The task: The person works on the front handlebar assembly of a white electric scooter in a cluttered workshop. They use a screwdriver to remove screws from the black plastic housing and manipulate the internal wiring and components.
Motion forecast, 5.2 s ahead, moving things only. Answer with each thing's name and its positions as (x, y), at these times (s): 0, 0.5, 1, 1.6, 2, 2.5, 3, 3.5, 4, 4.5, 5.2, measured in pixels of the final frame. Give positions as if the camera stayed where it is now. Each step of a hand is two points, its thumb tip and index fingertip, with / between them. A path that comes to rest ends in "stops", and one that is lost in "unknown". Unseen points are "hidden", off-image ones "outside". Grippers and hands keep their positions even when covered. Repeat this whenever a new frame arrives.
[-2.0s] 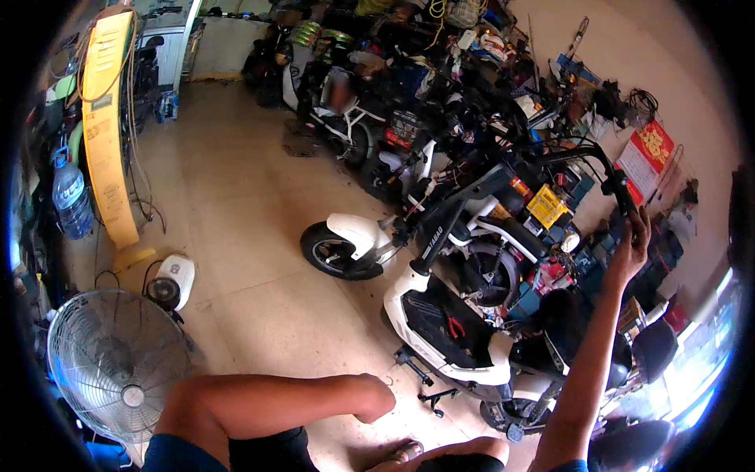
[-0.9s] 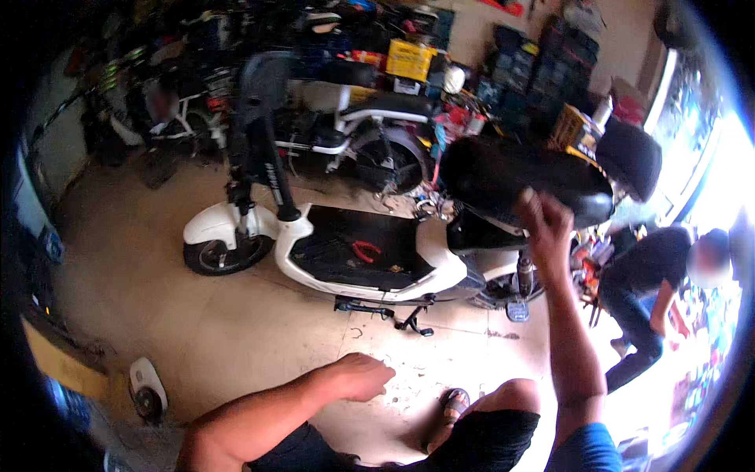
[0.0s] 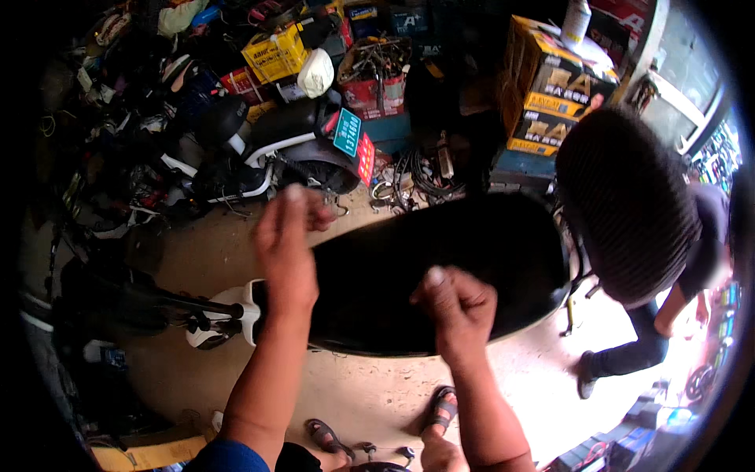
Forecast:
long black-handled screwdriver: hidden hidden hidden hidden hidden hidden hidden (344, 81) (192, 84) (144, 313) (170, 330)
left hand: (290, 188)/(314, 201) (385, 200)/(379, 220) (405, 218)/(397, 236) (408, 228)/(397, 234) (418, 239)/(406, 243) (417, 239)/(407, 242) (424, 244)/(415, 251) (414, 229)/(407, 241) (521, 311)/(508, 310) outside outside
right hand: (427, 274)/(418, 304) (423, 260)/(419, 293) (435, 266)/(437, 286) (366, 89)/(372, 94) (364, 98)/(370, 101) (367, 96)/(375, 93) (365, 85)/(366, 83) (335, 111)/(336, 107) (167, 216)/(179, 175) (177, 419)/(174, 384) (194, 404)/(202, 375)

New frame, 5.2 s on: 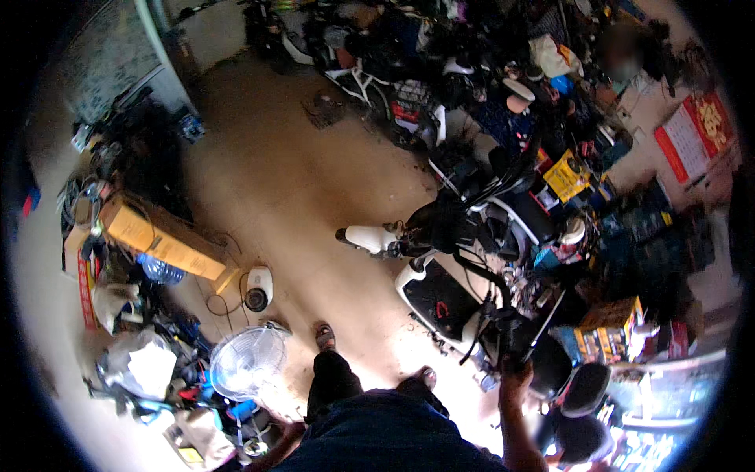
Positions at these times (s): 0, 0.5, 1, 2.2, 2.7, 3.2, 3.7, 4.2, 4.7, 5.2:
long black-handled screwdriver: (534, 342) (518, 385) (505, 406) (370, 217) (389, 206) (389, 205) (395, 203) stops
white electric scooter: (460, 301) (460, 301) (460, 301) (438, 270) (445, 278) (444, 282) stops
left hand: (304, 410)/(302, 416) (341, 225)/(343, 216) (427, 217)/(446, 207) (439, 213)/(449, 214) (442, 216)/(449, 215) (439, 215)/(446, 214) stops
right hand: (506, 358)/(513, 351) (493, 382)/(502, 380) (485, 394)/(501, 399) (351, 208)/(360, 222) (369, 195)/(379, 211) (368, 194)/(379, 210) (375, 191)/(385, 206) (380, 191)/(389, 206) (379, 188)/(387, 202) (381, 188)/(388, 199)

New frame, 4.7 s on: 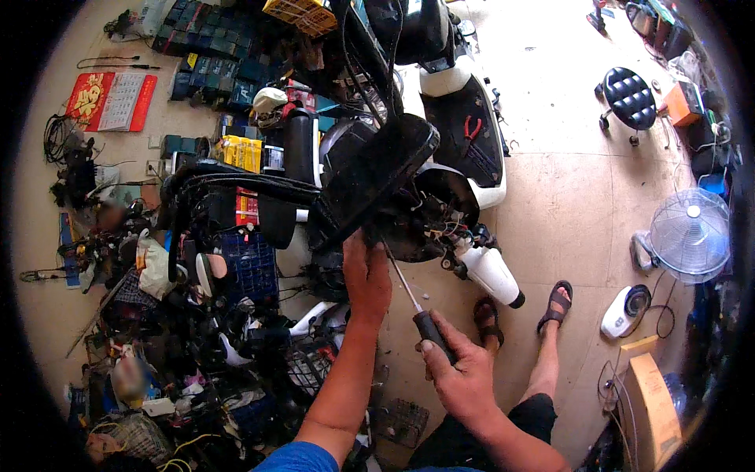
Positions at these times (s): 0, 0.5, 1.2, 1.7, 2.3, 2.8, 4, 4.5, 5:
long black-handled screwdriver: (416, 307) (416, 305) (417, 307) (416, 307) (414, 307) (410, 308) (615, 293) (628, 132) (562, 75)
white electric scooter: (448, 153) (448, 154) (449, 153) (448, 153) (446, 152) (447, 156) (466, 133) (452, 131) (449, 121)
black plastic housing: (415, 217) (415, 217) (415, 217) (416, 216) (421, 217) (422, 218) (415, 213) (403, 251) (423, 231)
left hand: (375, 244)/(371, 230) (379, 243)/(374, 230) (378, 243)/(369, 227) (383, 239)/(370, 218) (398, 223)/(376, 211) (394, 227)/(375, 216) (408, 228)/(388, 210) (404, 242)/(378, 235) (413, 234)/(373, 241)
right hand: (429, 347)/(436, 315) (425, 347)/(431, 319) (424, 346)/(432, 317) (421, 345)/(432, 316) (420, 346)/(429, 317) (415, 343)/(426, 312) (614, 327)/(613, 320) (641, 149)/(646, 156) (582, 78)/(586, 82)

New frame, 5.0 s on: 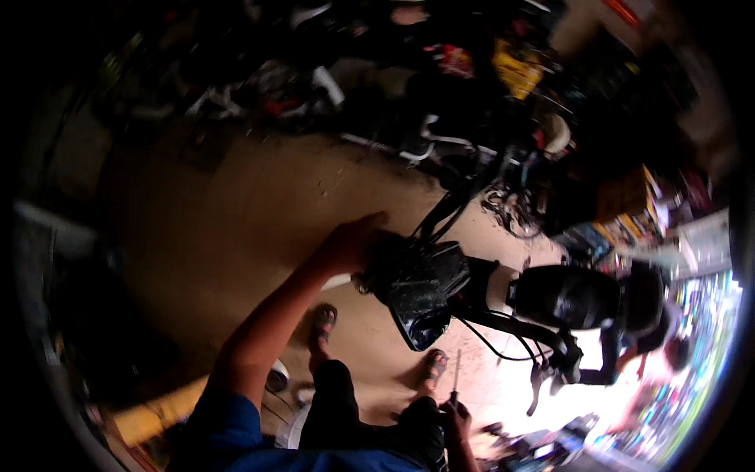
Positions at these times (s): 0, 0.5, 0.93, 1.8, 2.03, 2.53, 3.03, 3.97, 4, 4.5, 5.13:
long black-handled screwdriver: (455, 389) (486, 387) (450, 359) (410, 342) (403, 339) hidden hidden (554, 313) stops
white electric scooter: (478, 289) (478, 289) (478, 289) (478, 289) (478, 289) (478, 289) (478, 289) (488, 285) (488, 285) (503, 304) (521, 319)
left hand: (380, 252)/(383, 214) (396, 372)/(379, 358) (434, 423)/(430, 421) (399, 395)/(396, 388) (411, 368)/(408, 362) (395, 351)/(392, 343) (394, 348)/(390, 332) (450, 306)/(444, 291) (457, 307)/(450, 291) (531, 293)/(518, 260) (564, 284)/(558, 270)
right hand: (447, 403)/(444, 404) (483, 404)/(484, 405) (454, 375)/(454, 371) (420, 358)/(419, 350) (411, 359)/(411, 346) (445, 368)/(455, 359) (585, 370)/(597, 364) (556, 304)/(549, 298) (556, 304)/(549, 298) (555, 299)/(549, 293) (558, 306)/(554, 299)

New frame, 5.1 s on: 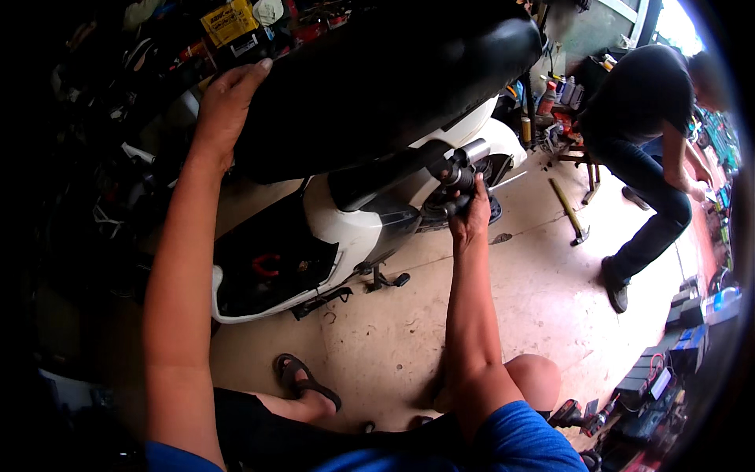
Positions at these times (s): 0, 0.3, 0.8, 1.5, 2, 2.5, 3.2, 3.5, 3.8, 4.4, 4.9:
long black-handled screwdriver: (486, 190) (483, 174) hidden hidden hidden hidden (127, 307) (105, 335) (85, 333) (64, 318) (69, 304)
white electric scooter: (336, 212) (334, 210) (312, 219) (203, 325) (175, 309) (188, 275) (172, 295) (167, 296) (161, 301) (169, 302) (162, 300)
black plastic housing: (80, 252) (80, 252) (80, 252) (80, 252) (88, 256) (105, 243) (108, 241) (106, 244) (103, 248) (108, 236) (107, 238)
left hand: (267, 61)/(273, 68) (271, 54)/(271, 65) (278, 60)/(278, 76) (118, 343)/(96, 328) (57, 265)/(48, 252) (69, 256)/(64, 229) (69, 248)/(67, 225) (69, 250)/(66, 228) (66, 253)/(63, 231) (68, 245)/(67, 231) (66, 246)/(63, 231)
right hand: (481, 174)/(466, 170) (477, 156)/(464, 156) (465, 140)/(451, 144) (475, 154)/(470, 159) unknown

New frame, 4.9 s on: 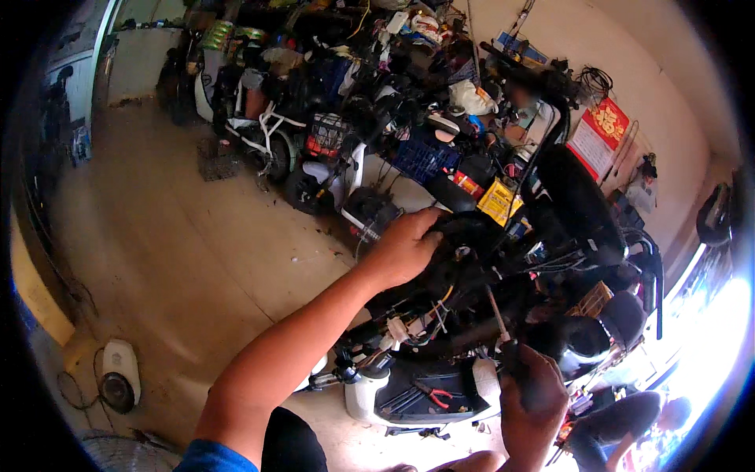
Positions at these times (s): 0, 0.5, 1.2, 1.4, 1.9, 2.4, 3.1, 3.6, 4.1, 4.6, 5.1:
long black-handled screwdriver: (504, 334) (499, 328) stops
left hand: (440, 235)/(445, 221) (456, 235)/(457, 216) (450, 253)/(452, 218) (442, 252)/(445, 214) (437, 248)/(445, 214) (447, 252)/(449, 214) (439, 251)/(445, 219) stops
right hand: (512, 378)/(520, 352) (502, 368)/(524, 342) (502, 366)/(513, 341) (499, 366)/(511, 341) (497, 366)/(510, 339) (496, 364)/(511, 336) (497, 359)/(510, 330) (498, 362)/(512, 334) (500, 360)/(514, 332) (500, 359)/(513, 330) (501, 356)/(511, 344)

